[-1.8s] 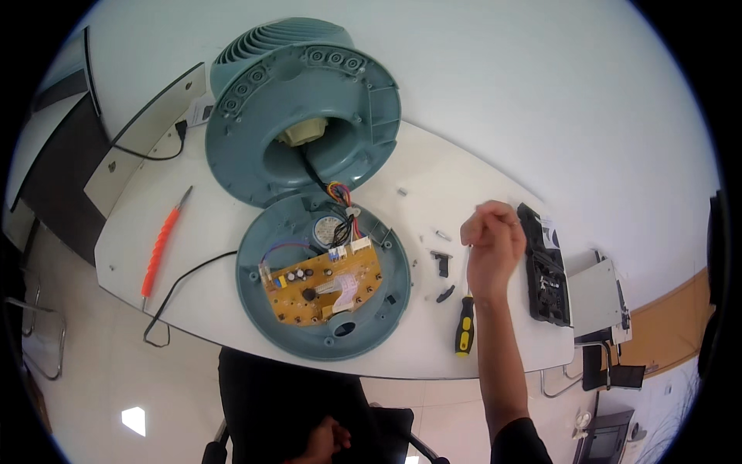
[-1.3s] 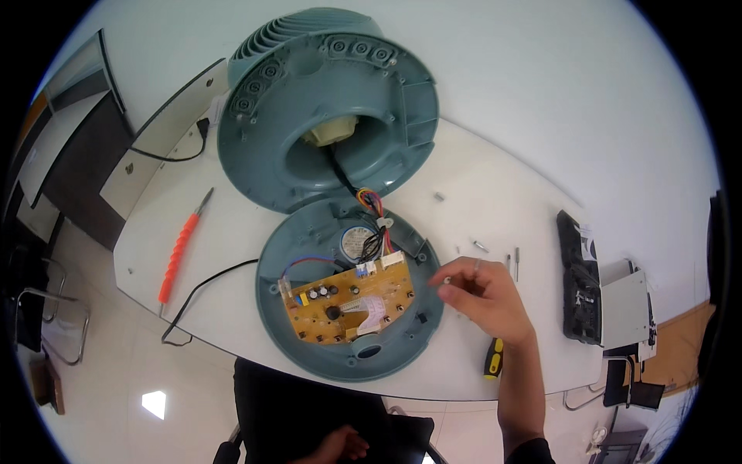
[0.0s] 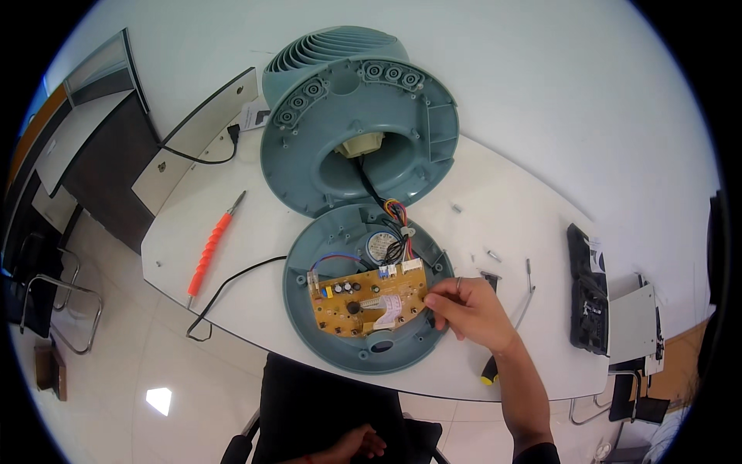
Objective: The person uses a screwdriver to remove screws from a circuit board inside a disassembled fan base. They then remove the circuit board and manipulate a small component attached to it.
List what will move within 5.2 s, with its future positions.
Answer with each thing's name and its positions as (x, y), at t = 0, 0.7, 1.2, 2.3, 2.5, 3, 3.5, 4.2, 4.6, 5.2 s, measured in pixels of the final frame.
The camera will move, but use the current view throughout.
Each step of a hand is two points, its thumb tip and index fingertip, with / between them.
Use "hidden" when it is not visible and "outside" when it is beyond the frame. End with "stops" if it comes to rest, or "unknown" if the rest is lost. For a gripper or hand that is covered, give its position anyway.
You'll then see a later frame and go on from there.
left hand: (369, 430)/(378, 444) (371, 430)/(380, 445) (372, 429)/(381, 445) (368, 430)/(378, 445) (368, 430)/(379, 445) outside (274, 83)/(290, 101) (267, 111)/(283, 110) (274, 116)/(285, 113) (288, 125)/(284, 120)
right hand: (427, 299)/(425, 306) (435, 327)/(430, 318) (429, 327)/(423, 315) (422, 326)/(416, 317) (424, 326)/(417, 317) (417, 329)/(417, 323) stops

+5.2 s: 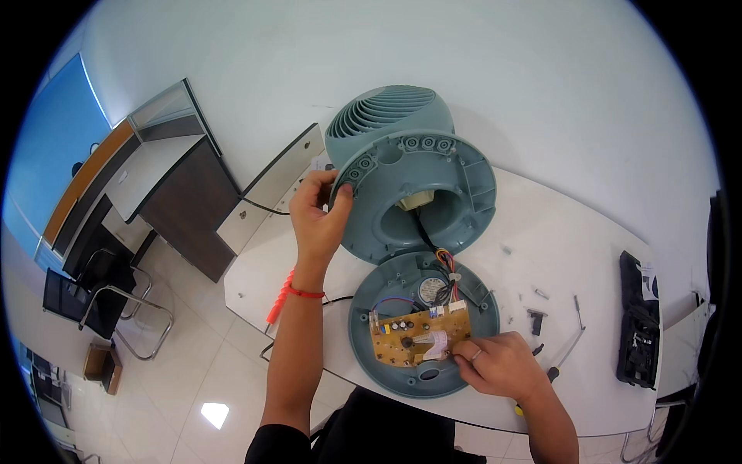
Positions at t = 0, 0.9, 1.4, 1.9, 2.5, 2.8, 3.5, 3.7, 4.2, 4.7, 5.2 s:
left hand: (347, 185)/(343, 181) (340, 191)/(342, 187) (340, 190)/(338, 182) (339, 190)/(340, 179) (339, 187)/(339, 181) (330, 176)/(340, 179) (331, 177)/(342, 179) (332, 176)/(343, 176) (331, 178)/(344, 177) (331, 177)/(343, 174) (339, 175)/(349, 176)

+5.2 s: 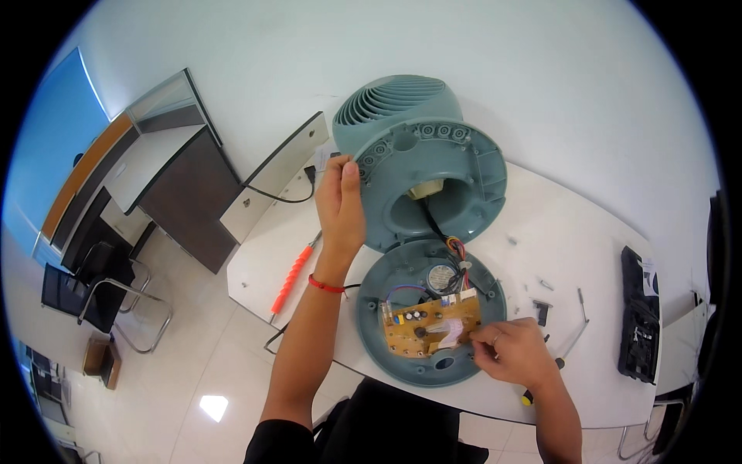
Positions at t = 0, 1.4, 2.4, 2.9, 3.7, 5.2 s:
right hand: (478, 347)/(480, 345) (475, 347)/(479, 346) (473, 349)/(477, 347) (475, 346)/(480, 345) (483, 332)/(489, 333) (479, 333)/(483, 332)

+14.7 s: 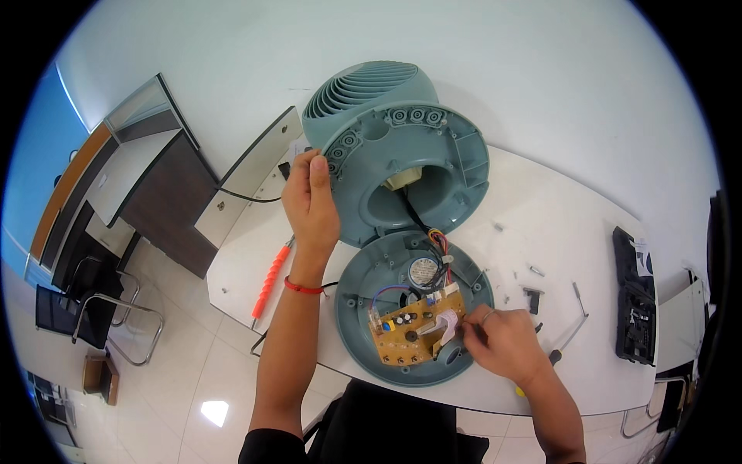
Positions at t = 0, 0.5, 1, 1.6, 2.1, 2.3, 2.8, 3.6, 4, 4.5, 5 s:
yellow-brown circuit board: (419, 327) (416, 326) (417, 325) (418, 324) (421, 325) (423, 326) (429, 322) (437, 317) stops
left hand: (317, 158)/(327, 155) (316, 158)/(326, 155) (315, 158)/(326, 156) (315, 158)/(325, 156) (315, 158)/(324, 157) (315, 159)/(319, 154) (265, 260)/(271, 235) (416, 329)/(428, 320) (428, 327)/(433, 317) (429, 326)/(430, 317) (427, 326)/(434, 308)
right hand: (468, 328)/(476, 328) (467, 329)/(476, 328) (465, 338)/(470, 340) (464, 343)/(471, 339) (445, 362)/(466, 343) (454, 358)/(470, 337) (448, 360)/(477, 347) (437, 372)/(469, 356) (439, 373)/(473, 357) (443, 372)/(469, 353) (452, 361)/(456, 337)

